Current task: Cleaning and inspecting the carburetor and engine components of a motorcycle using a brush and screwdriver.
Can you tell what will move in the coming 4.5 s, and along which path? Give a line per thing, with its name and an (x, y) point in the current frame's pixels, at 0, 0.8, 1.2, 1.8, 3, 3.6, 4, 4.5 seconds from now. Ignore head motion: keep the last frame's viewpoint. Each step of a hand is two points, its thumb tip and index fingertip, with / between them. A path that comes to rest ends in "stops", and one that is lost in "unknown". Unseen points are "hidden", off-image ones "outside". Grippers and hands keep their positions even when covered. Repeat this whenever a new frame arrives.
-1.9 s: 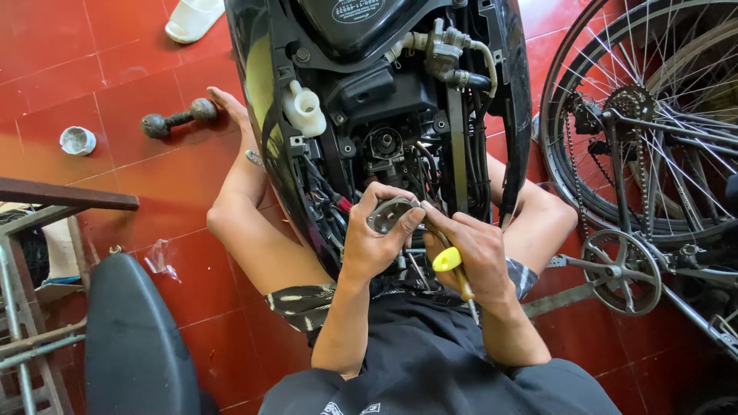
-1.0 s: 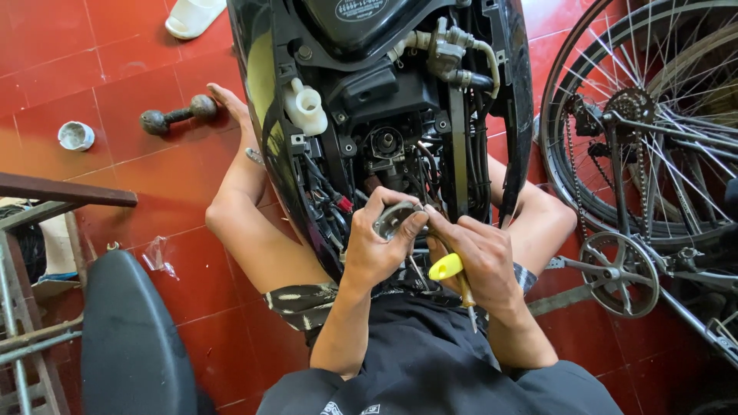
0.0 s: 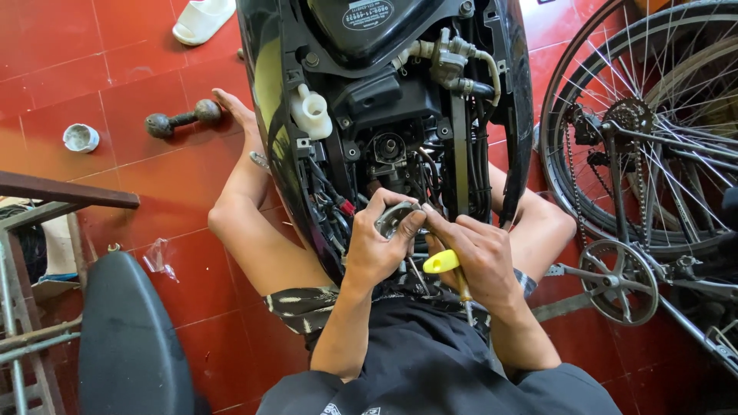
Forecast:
round metal carburetor cap: (395, 219) (396, 219) (396, 219) (395, 220) (392, 221) (389, 221) (393, 222) (373, 224)
yellow-handled brush: (442, 262) (442, 262) (439, 263) (438, 264) (436, 262) (435, 263) (438, 265) (475, 263)
wooden-handled screwdriver: (462, 285) (463, 285) (460, 286) (460, 287) (458, 287) (457, 287) (460, 289) (481, 285)
left hand: (425, 211)/(417, 204) (426, 211)/(418, 203) (425, 212)/(416, 205) (423, 212)/(415, 204) (420, 212)/(415, 206) (418, 213)/(412, 206) (422, 214)/(415, 209) (401, 207)/(402, 219)

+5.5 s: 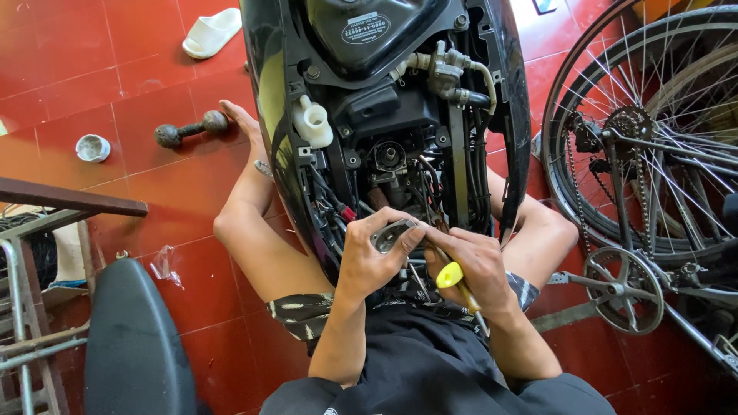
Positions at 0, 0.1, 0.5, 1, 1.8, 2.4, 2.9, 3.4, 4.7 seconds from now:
round metal carburetor cap: (392, 235) (393, 235) (399, 234) (410, 224) (411, 219) (407, 215) (400, 223) (398, 218) (396, 224)
yellow-handled brush: (450, 274) (451, 272) (453, 258) (479, 258) (453, 225) (462, 232) (457, 246) (443, 252) (437, 260)
wooden-handled screwdriver: (465, 293) (468, 291) (471, 278) (490, 279) (459, 248) (465, 252) (467, 271) (454, 277) (448, 285)
left hand: (425, 228)/(420, 224) (425, 226)/(420, 224) (425, 223)/(424, 235) (424, 214)/(431, 209) (413, 211)/(417, 209) (419, 213)/(412, 201) (417, 217)/(418, 207) (421, 216)/(414, 204) (419, 215)/(413, 206)
right hand: (431, 249)/(419, 228) (433, 248)/(420, 227) (431, 238)/(421, 217) (450, 244)/(444, 220) (431, 224)/(429, 200) (432, 229)/(434, 205) (431, 238)/(425, 213) (425, 237)/(419, 210) (422, 237)/(417, 213)

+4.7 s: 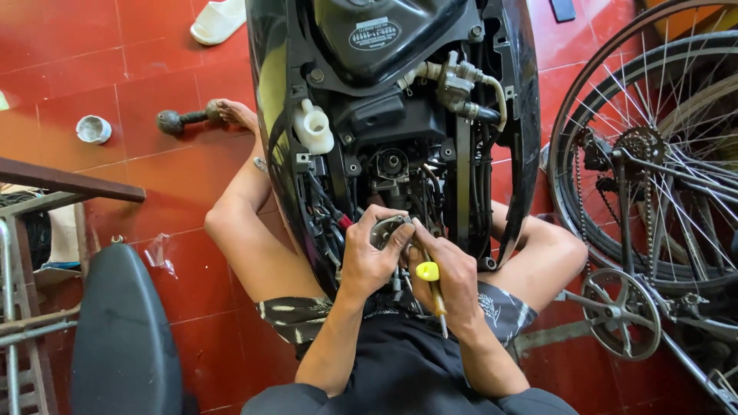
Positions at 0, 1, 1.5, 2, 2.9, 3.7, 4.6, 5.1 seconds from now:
round metal carburetor cap: (389, 232) (387, 231) (388, 239) (394, 237) (390, 238) (390, 246) (398, 251) (399, 251)
yellow-handled brush: (428, 272) (440, 273) (425, 281) (428, 274) (429, 280) (435, 287) (465, 293) (455, 292)
wooden-handled screwdriver: (437, 299) (447, 299) (435, 307) (438, 298) (442, 306) (453, 309) (487, 308) (480, 309)
left hand: (413, 224)/(407, 214) (404, 223)/(408, 214) (404, 226)/(412, 219) (406, 226)/(414, 221) (412, 230)/(411, 222) (414, 239)/(411, 239) (422, 249)/(424, 248) (425, 248)/(426, 248)
right hand: (415, 248)/(411, 222) (419, 249)/(415, 223) (416, 251)/(411, 224) (418, 246)/(413, 219) (418, 253)/(410, 228) (421, 258)/(410, 237) (447, 258)/(431, 240) (444, 260)/(427, 239)

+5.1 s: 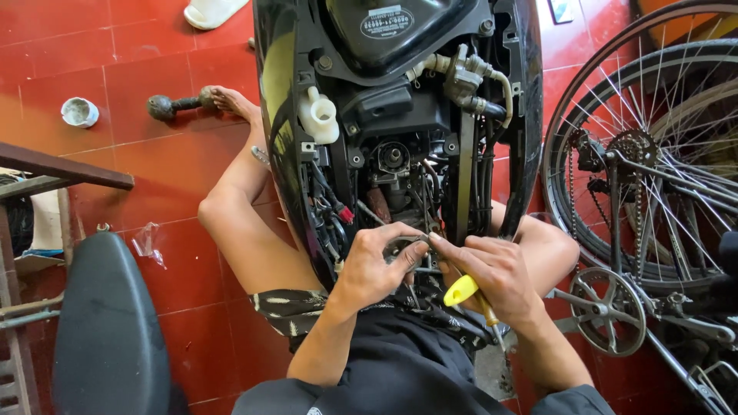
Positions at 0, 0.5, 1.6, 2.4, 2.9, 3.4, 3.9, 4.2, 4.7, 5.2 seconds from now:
yellow-handled brush: (460, 290) (472, 277) (454, 295) (460, 280) (479, 275) (476, 279) (458, 276) (454, 279) stops
wooden-handled screwdriver: (485, 308) (493, 296) (479, 310) (488, 299) (495, 291) (493, 296) (479, 296) stops
left hand: (430, 246)/(431, 247) (436, 249)/(439, 251) (425, 244)/(433, 240) (429, 242)/(436, 248) (413, 227)/(427, 232) (393, 222)/(421, 226) (423, 234)/(426, 216) (427, 238)/(424, 226) (430, 241)/(429, 234) (431, 244)/(430, 236)

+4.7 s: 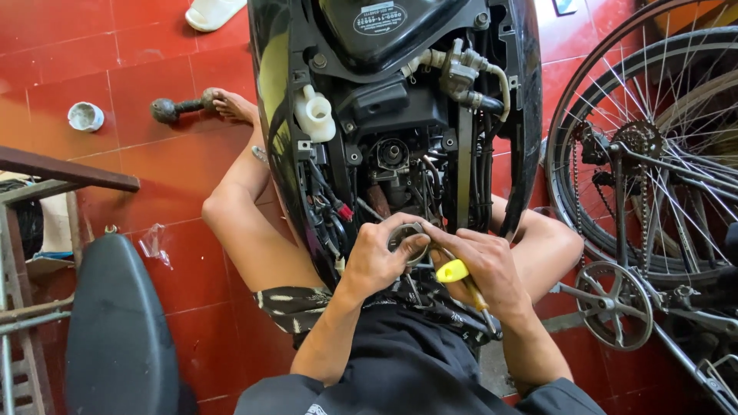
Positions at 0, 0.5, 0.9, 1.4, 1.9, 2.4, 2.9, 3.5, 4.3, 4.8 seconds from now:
round metal carburetor cap: (408, 242) (408, 241) (412, 244) (396, 221) (396, 215) (410, 216) (404, 218) (397, 161) (385, 154) (381, 153)
yellow-handled brush: (452, 271) (451, 271) (451, 267) (462, 237) (470, 242) (417, 256) (440, 231) (415, 163) (396, 151) (391, 152)
wooden-handled screwdriver: (474, 292) (475, 290) (475, 288) (468, 260) (463, 258) (389, 216) (395, 236) (388, 226) (380, 228) (380, 228)
left hand: (430, 236)/(429, 229) (431, 239)/(430, 232) (432, 236)/(430, 232) (390, 200)/(410, 196) (360, 188)/(406, 183) (388, 195)/(423, 195) (372, 197)/(398, 210) (356, 190)/(375, 215) (362, 188)/(374, 212) (364, 188)/(375, 212)
right hand: (440, 251)/(426, 229) (444, 251)/(427, 227) (442, 248)/(426, 226) (438, 237)/(428, 217) (430, 232)/(439, 207) (397, 261)/(404, 223) (409, 236)/(413, 217) (385, 182)/(408, 141) (375, 166)/(393, 136) (375, 165)/(391, 135)

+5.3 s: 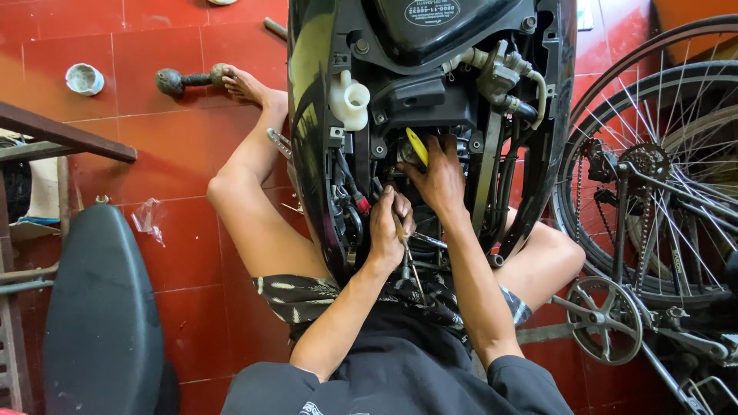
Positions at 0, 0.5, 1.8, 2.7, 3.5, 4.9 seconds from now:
yellow-handled brush: (417, 148) (422, 147) (476, 215) (453, 209) (436, 226) (451, 254)
wooden-handled screwdriver: (400, 229) (403, 191) (404, 216) (400, 209) (401, 211) (407, 201)
left hand: (387, 187)/(399, 210) (415, 177)/(413, 165) (404, 173)/(408, 162) (401, 172)/(409, 160) (400, 169)/(407, 160) (388, 167)/(408, 160)
right hand: (401, 167)/(423, 141) (410, 164)/(423, 139) (459, 226)/(465, 222) (435, 221)/(450, 197) (426, 243)/(439, 215) (430, 198)/(429, 178)

